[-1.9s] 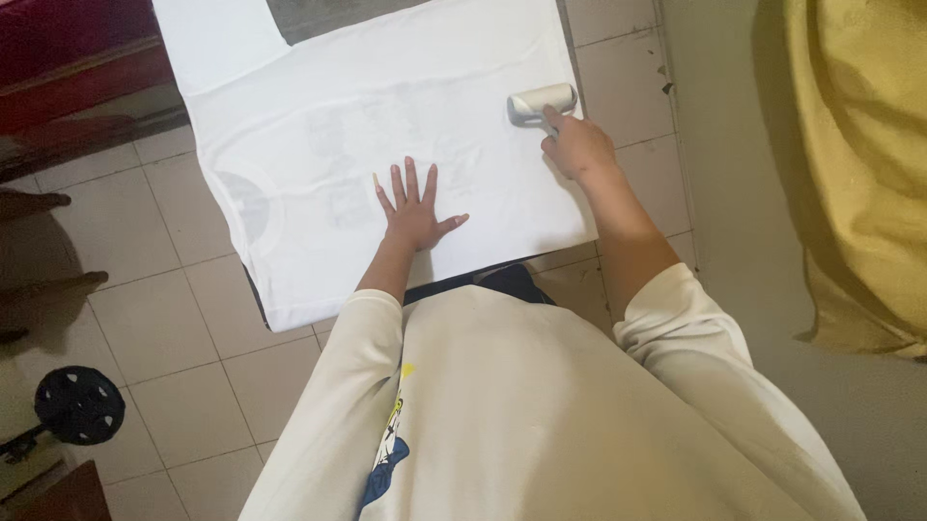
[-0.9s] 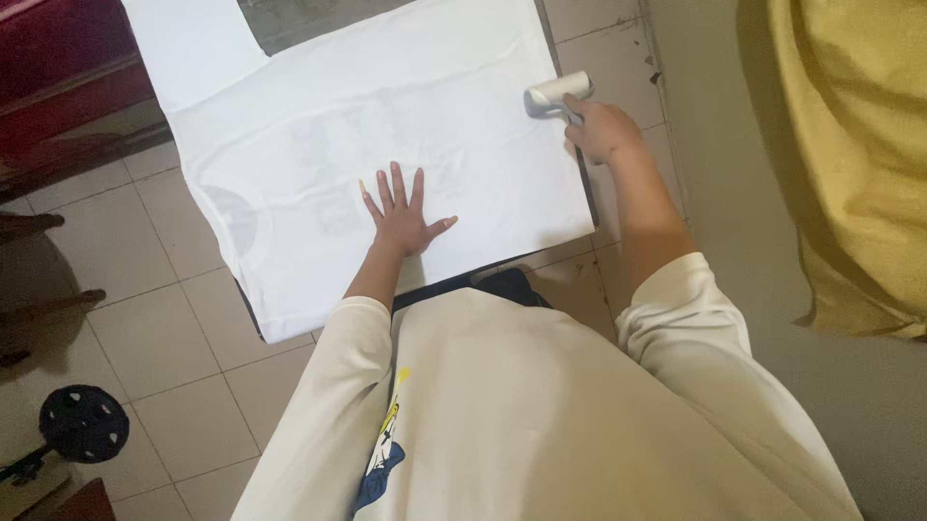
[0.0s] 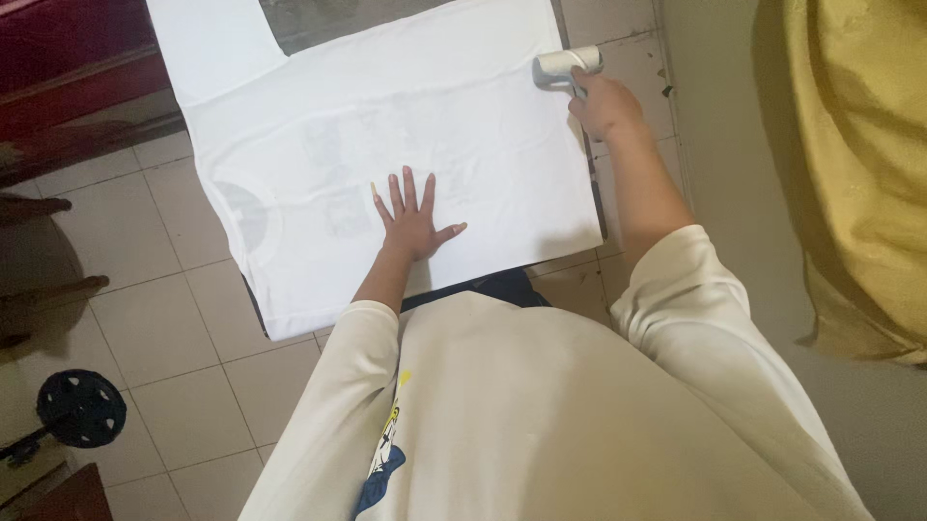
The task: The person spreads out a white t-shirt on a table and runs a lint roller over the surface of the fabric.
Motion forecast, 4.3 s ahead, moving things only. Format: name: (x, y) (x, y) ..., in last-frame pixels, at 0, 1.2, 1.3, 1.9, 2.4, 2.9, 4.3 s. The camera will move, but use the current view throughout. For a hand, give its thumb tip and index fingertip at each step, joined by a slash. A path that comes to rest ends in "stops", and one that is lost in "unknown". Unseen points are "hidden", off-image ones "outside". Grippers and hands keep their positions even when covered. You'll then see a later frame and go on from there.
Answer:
lint roller with gray handle: (568, 67) (577, 119) (575, 125) (584, 173) (578, 166) (574, 131) (583, 188)
right hand: (575, 106)/(577, 71) (580, 156)/(581, 119) (580, 159)/(582, 122) (596, 210)/(593, 175) (588, 199)/(586, 165) (582, 171)/(584, 136) (592, 225)/(589, 188)

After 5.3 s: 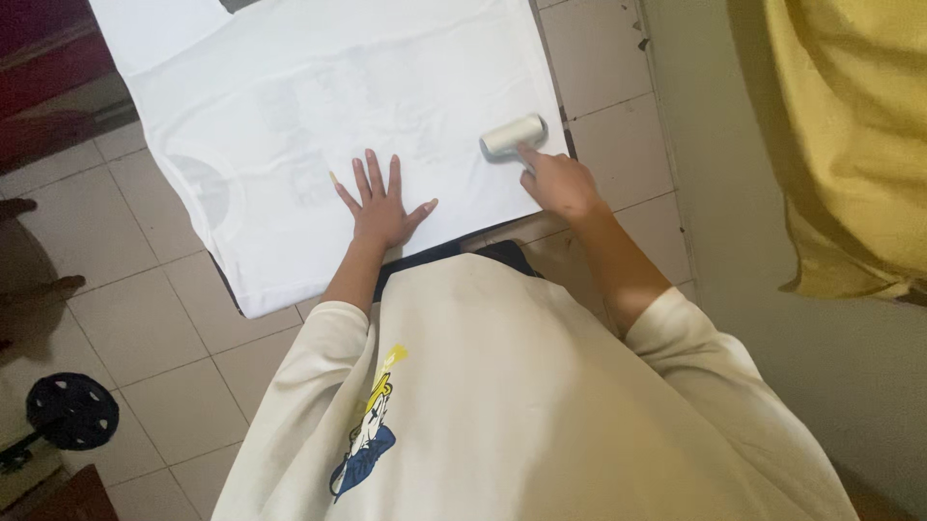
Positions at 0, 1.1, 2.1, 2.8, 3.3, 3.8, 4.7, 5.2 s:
lint roller with gray handle: (514, 139) (501, 108) (514, 148) (480, 150) (477, 141) (459, 104) (462, 110) (467, 125)
left hand: (436, 206)/(394, 158) (436, 209)/(395, 162) (422, 204)/(391, 163) (407, 228)/(357, 180) stops
right hand: (529, 180)/(521, 148) (512, 144)/(508, 111) (528, 189)/(524, 154) (494, 191)/(488, 159) (487, 174)/(481, 141) (469, 141)/(466, 107) (474, 147)/(472, 112) (480, 164)/(478, 131)

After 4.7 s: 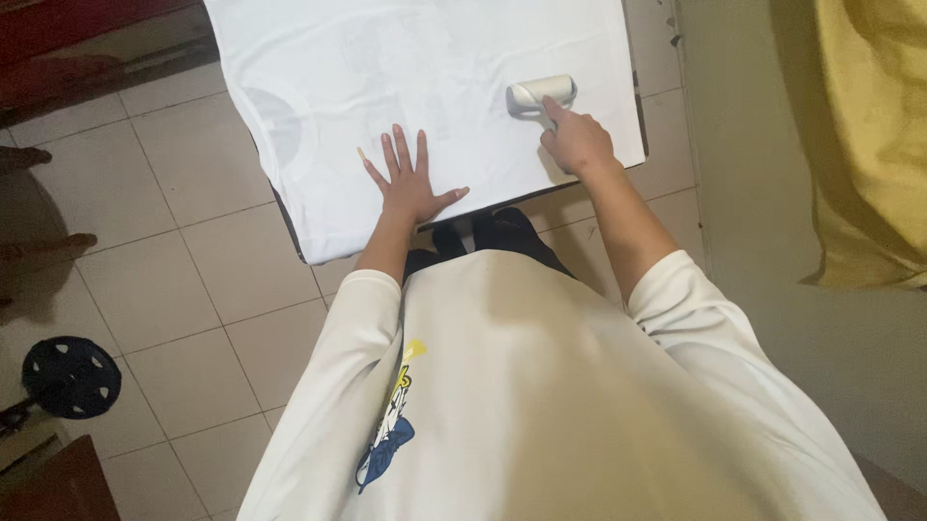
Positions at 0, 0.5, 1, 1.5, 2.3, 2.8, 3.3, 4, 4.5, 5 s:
lint roller with gray handle: (540, 97) (542, 114) (512, 133) (500, 98) (496, 86) (502, 108) (510, 119) (482, 146) (471, 114) (462, 92)
right hand: (550, 137)/(549, 100) (552, 155)/(551, 120) (522, 169)/(517, 134) (512, 137)/(508, 103) (507, 116)/(500, 89) (512, 143)/(507, 111) (519, 157)/(517, 122) (493, 175)/(488, 144) (484, 149)/(477, 117) (470, 119)/(466, 101)

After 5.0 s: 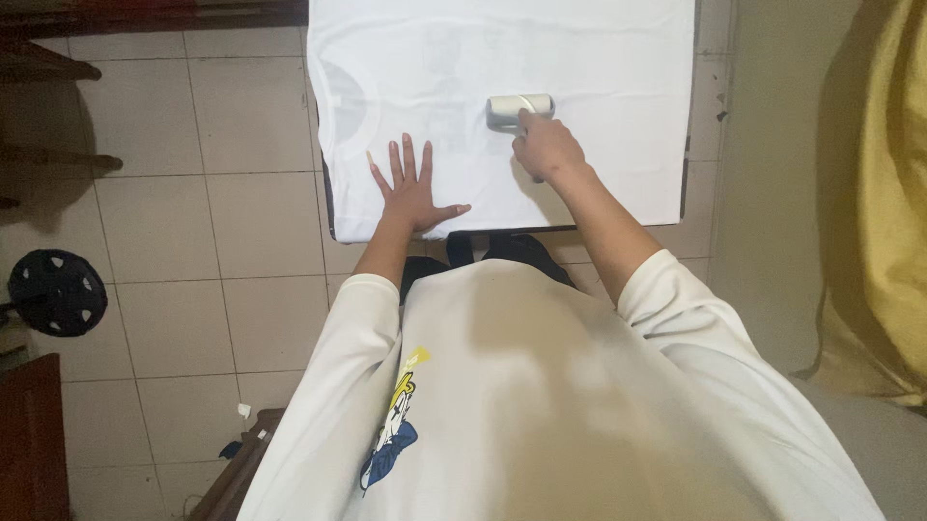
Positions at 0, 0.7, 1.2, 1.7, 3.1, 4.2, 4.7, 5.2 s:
lint roller with gray handle: (520, 111) (519, 135) (517, 161) (517, 160) (477, 125) (474, 147) (478, 159) (468, 164)
left hand: (468, 215)/(424, 144) (469, 216)/(425, 144) (466, 217)/(421, 145) (467, 214)/(420, 140) (419, 211)/(387, 145) (415, 209)/(384, 140) (415, 208)/(385, 139) (400, 194)/(366, 139)
right hand: (522, 140)/(520, 121) (520, 162)/(525, 141) (516, 190)/(520, 163) (520, 195)/(520, 161) (481, 155)/(479, 123) (477, 181)/(478, 148) (478, 198)/(482, 164) (471, 199)/(474, 167)

